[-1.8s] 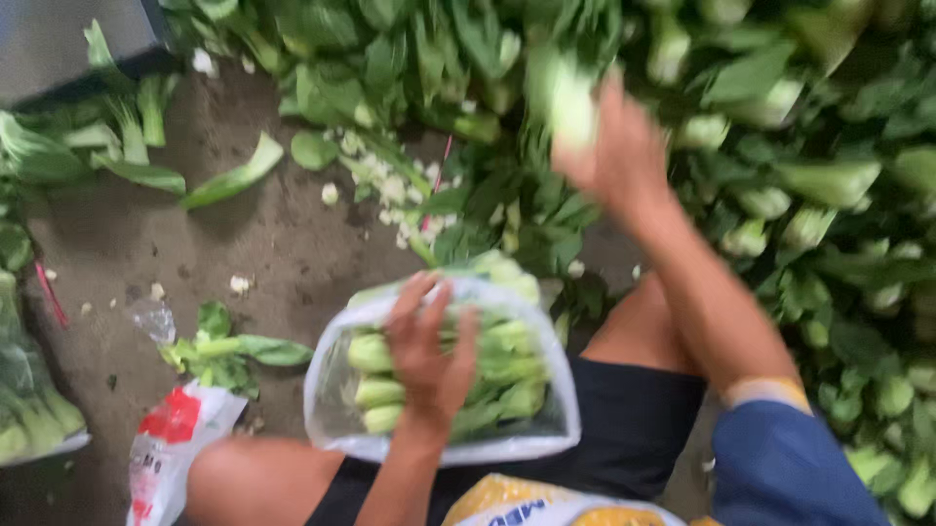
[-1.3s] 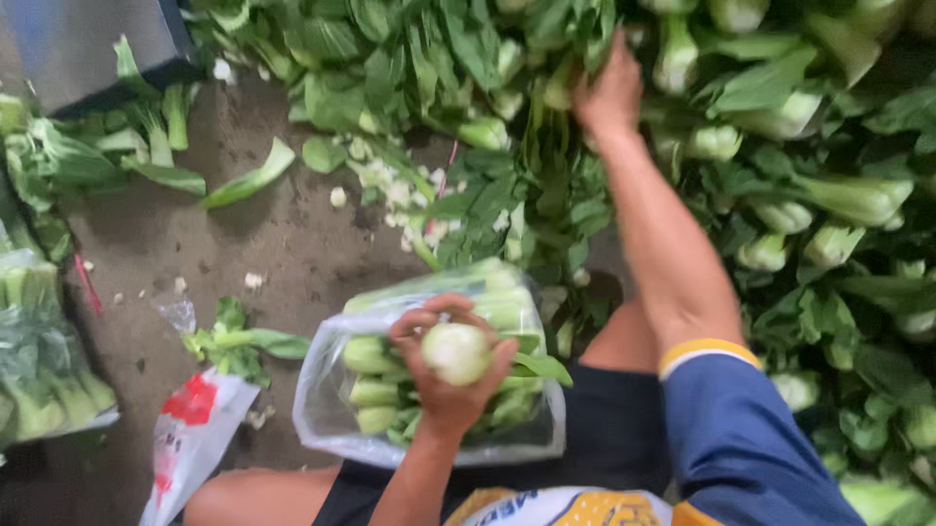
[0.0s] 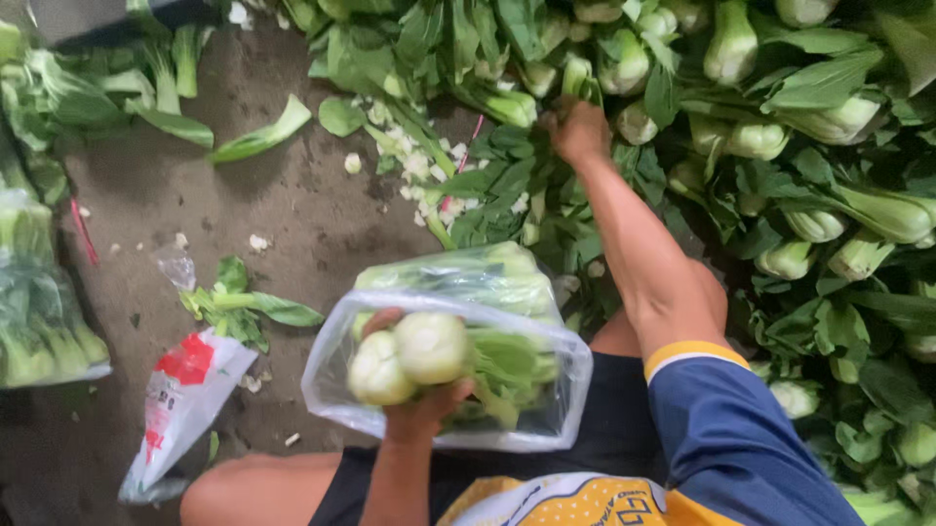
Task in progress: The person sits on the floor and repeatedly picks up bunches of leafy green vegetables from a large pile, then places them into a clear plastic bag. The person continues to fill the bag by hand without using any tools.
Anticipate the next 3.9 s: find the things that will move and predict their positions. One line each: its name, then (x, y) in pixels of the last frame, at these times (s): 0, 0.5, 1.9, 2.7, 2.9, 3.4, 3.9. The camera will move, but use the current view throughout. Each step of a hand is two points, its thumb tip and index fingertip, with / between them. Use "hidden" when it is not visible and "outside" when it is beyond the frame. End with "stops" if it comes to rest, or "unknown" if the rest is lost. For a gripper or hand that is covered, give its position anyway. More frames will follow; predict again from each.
bok choy: (382, 368) (329, 363) (356, 351) (393, 353) (436, 313) (438, 324) (285, 414)
bok choy: (436, 348) (373, 346) (410, 356) (453, 336) (495, 287) (476, 298) (290, 370)
large bok choy: hidden hidden outside (850, 139) (885, 268) (550, 312) (368, 392)
bok choy: (756, 140) (756, 140) (756, 140) (756, 140) (756, 140) (756, 140) (733, 44)
left hand: (458, 387)/(396, 317) (390, 387)/(342, 312) (403, 397)/(396, 302) (461, 363)/(422, 276) (517, 332)/(462, 256) (530, 355)/(471, 287) (361, 431)/(375, 352)

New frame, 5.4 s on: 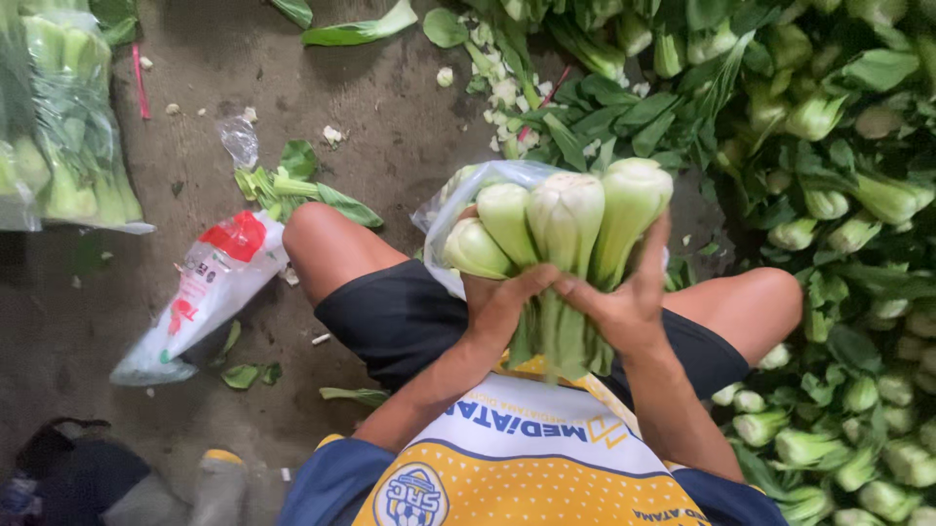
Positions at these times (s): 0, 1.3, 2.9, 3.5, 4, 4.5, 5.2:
clear plastic bag of bok choy: (465, 219) (527, 245) (531, 216) (522, 213) (520, 214) (526, 213) (540, 215)
bok choy: (480, 251) (518, 228) hidden hidden hidden hidden hidden
bok choy: (509, 222) (532, 195) hidden hidden hidden hidden hidden
large bok choy: (565, 234) (580, 195) hidden hidden hidden hidden hidden
bok choy: (626, 216) (615, 175) hidden hidden hidden hidden hidden
left hand: (540, 256)/(498, 203) (476, 187)/(458, 160) (498, 153)/(492, 143) (441, 222)/(434, 205) (454, 208)/(453, 195) (498, 147)/(489, 138) (490, 166)/(490, 134)
right hand: (559, 282)/(643, 187) (559, 271)/(606, 183) (478, 218)/(471, 198) (480, 284)/(459, 249) (492, 250)/(475, 227) (484, 225)/(483, 202) (537, 185)/(537, 161)

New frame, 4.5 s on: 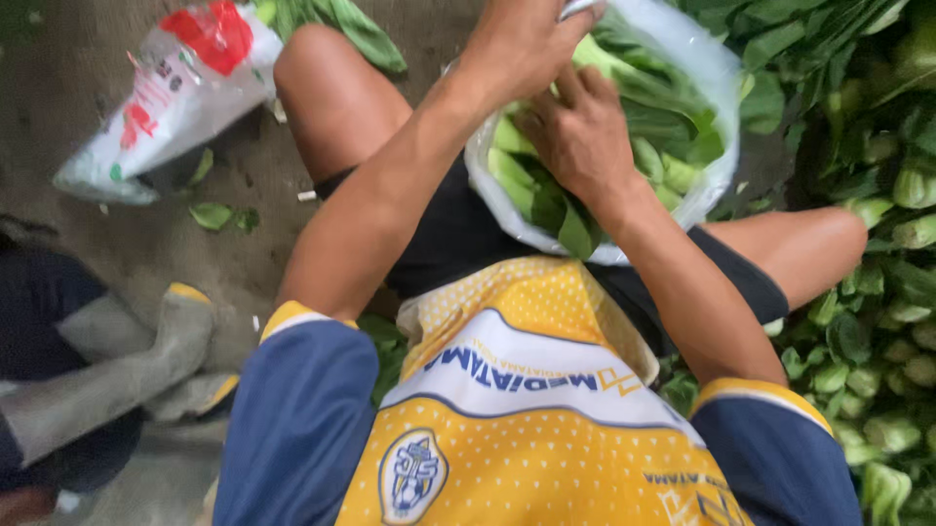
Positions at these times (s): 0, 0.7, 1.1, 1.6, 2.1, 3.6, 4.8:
clear plastic bag of bok choy: (607, 129) (617, 141) (613, 153) (611, 162) (566, 161) (595, 119) (595, 119)
bok choy: hidden hidden hidden hidden (825, 161) (860, 279) (745, 213)
left hand: (600, 18)/outside (592, 46)/outside (582, 157)/(661, 121) (567, 155)/(644, 144) (555, 226)/(624, 167) (830, 323)/(905, 263) (746, 279)/(767, 225)
right hand: (541, 126)/(549, 95) (633, 91)/(649, 55) (738, 209)/(741, 205) (708, 251)/(706, 241) (818, 185)/(854, 175) outside (893, 278)/outside

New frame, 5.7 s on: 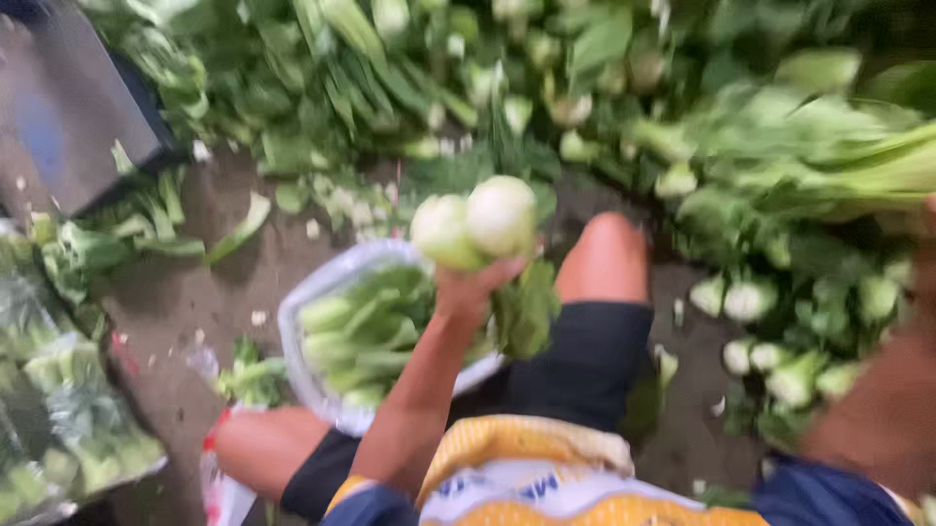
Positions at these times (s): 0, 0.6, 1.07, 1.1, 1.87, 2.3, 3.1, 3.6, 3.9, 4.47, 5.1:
clear plastic bag of bok choy: (377, 333) (377, 333) (377, 333) (377, 333) (377, 333) (377, 333) (428, 334) (411, 329) (416, 331) (411, 330) (409, 334)
bok choy: (443, 231) (416, 302) (393, 313) (387, 314) (270, 360) (271, 378) (486, 356) hidden hidden hidden hidden
bok choy: (502, 219) (450, 291) (421, 302) (412, 298) (298, 326) (293, 348) (482, 334) hidden hidden hidden hidden
large bok choy: (834, 168) (545, 283) (485, 333) (477, 331) (341, 319) (320, 340) (466, 317) hidden hidden hidden hidden
bok choy: hidden hidden (784, 92) (788, 104) (412, 294) (382, 326) (449, 305) (457, 275) (462, 280) (469, 272) (483, 296)
left hand: (519, 269)/(507, 228) (497, 323)/(492, 282) (462, 329)/(459, 297) (456, 329)/(453, 297) (362, 342)/(364, 309) (363, 402)/(356, 357) (453, 378)/(457, 302) (471, 308)/(431, 276) (445, 316)/(438, 270) (449, 294)/(443, 268) (471, 315)/(460, 294)
right hand: (867, 200)/(921, 141) (599, 313)/(603, 200) (783, 127)/(836, 71) (777, 133)/(831, 80) (351, 377)/(406, 270) (371, 372)/(401, 314) (504, 284)/(512, 290) (470, 274)/(471, 270) (477, 278)/(478, 272) stops

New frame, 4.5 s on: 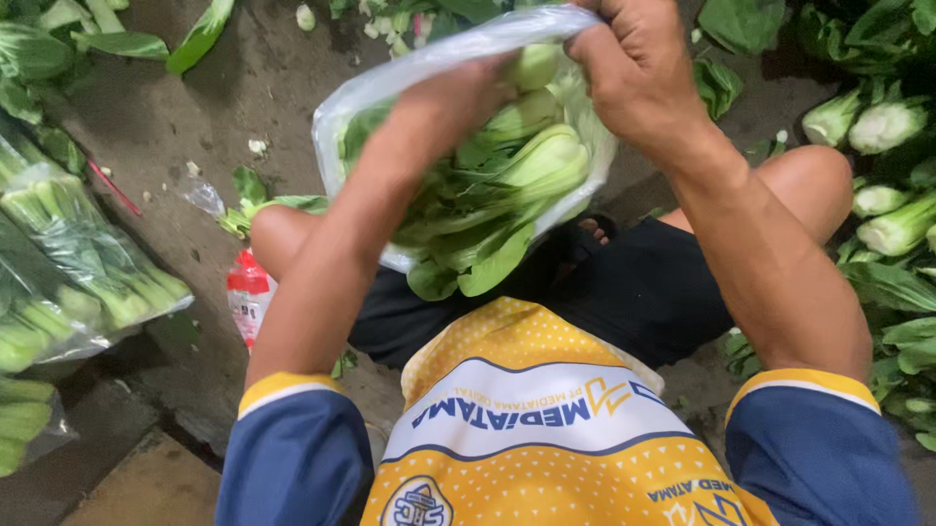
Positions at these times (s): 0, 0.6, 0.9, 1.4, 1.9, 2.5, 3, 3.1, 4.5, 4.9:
clear plastic bag of bok choy: (462, 143) (463, 146) (456, 147) (440, 131) (473, 125) (457, 132) (515, 85) (530, 83) (501, 164) (501, 164)
bok choy: (534, 66) (553, 101) (553, 105) hidden hidden hidden hidden hidden hidden hidden
bok choy: hidden hidden hidden hidden hidden (268, 145) (268, 145) (248, 175) (194, 282) (414, 176)
small bok choy: hidden hidden hidden hidden hidden (348, 6) (348, 6) (348, 6) (358, 30) (451, 113)
left hand: (505, 100)/(494, 62) (534, 130)/(521, 100) (551, 136)/(538, 96) (571, 154)/(552, 97) (480, 163)/(476, 149) (288, 206)/(262, 184) (186, 188)/(171, 174) (237, 189)/(227, 183) (106, 322)/(123, 258) (346, 206)/(307, 99)
right hand: (576, 43)/(560, 50) (581, 36)/(570, 40) (589, 106)/(590, 78) (567, 148)/(562, 122) (593, 128)/(595, 115) (582, 120)/(579, 132) outside outside outside (400, 130)/(376, 52)

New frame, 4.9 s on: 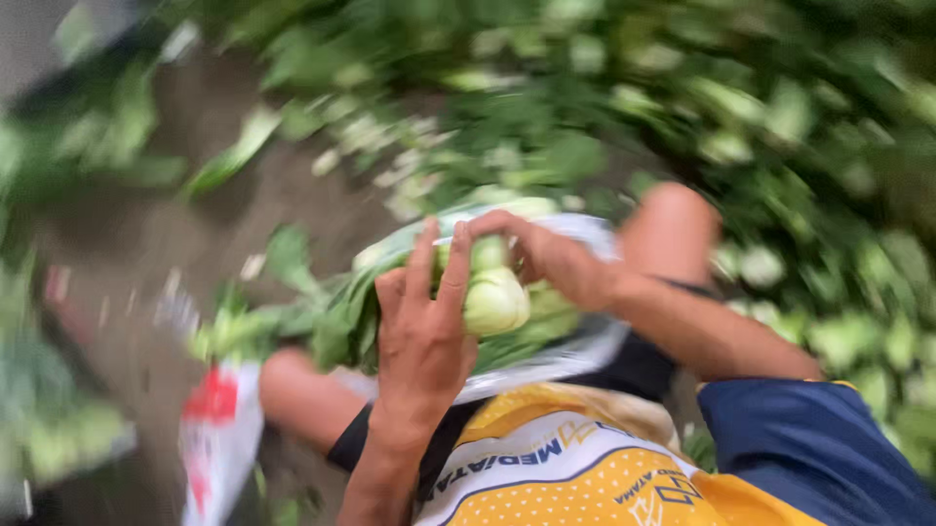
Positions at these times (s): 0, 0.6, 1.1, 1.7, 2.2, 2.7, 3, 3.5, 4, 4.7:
clear plastic bag of bok choy: (512, 300) (447, 313) stops
bok choy: hidden hidden (710, 159) (613, 254) (681, 230) (561, 277) (569, 297) (652, 259) (570, 293) (501, 294)
bok choy: hidden (791, 119) (791, 119) (803, 125) (769, 216) hidden hidden hidden hidden hidden
bok choy: hidden (745, 144) (745, 144) (745, 144) (745, 144) (745, 144) (725, 143) (881, 211) (642, 286) (564, 272)
left hand: (449, 328)/(452, 252) (633, 295)/(652, 250) (665, 265)/(680, 215) (661, 278)/(624, 222) (744, 270)/(710, 197) (613, 295)/(577, 248) (616, 319)/(586, 266) (697, 288)/(683, 220) (635, 322)/(609, 266) (581, 310)/(539, 247)
right hand: (504, 272)/(480, 219) (895, 139)/outside (699, 197)/(732, 158) (779, 165)/(810, 152) (738, 249)/(728, 206) (886, 150)/outside (683, 141)/(734, 140) (824, 222)/(879, 209) (686, 160)/(671, 151) (677, 139)/(713, 98)

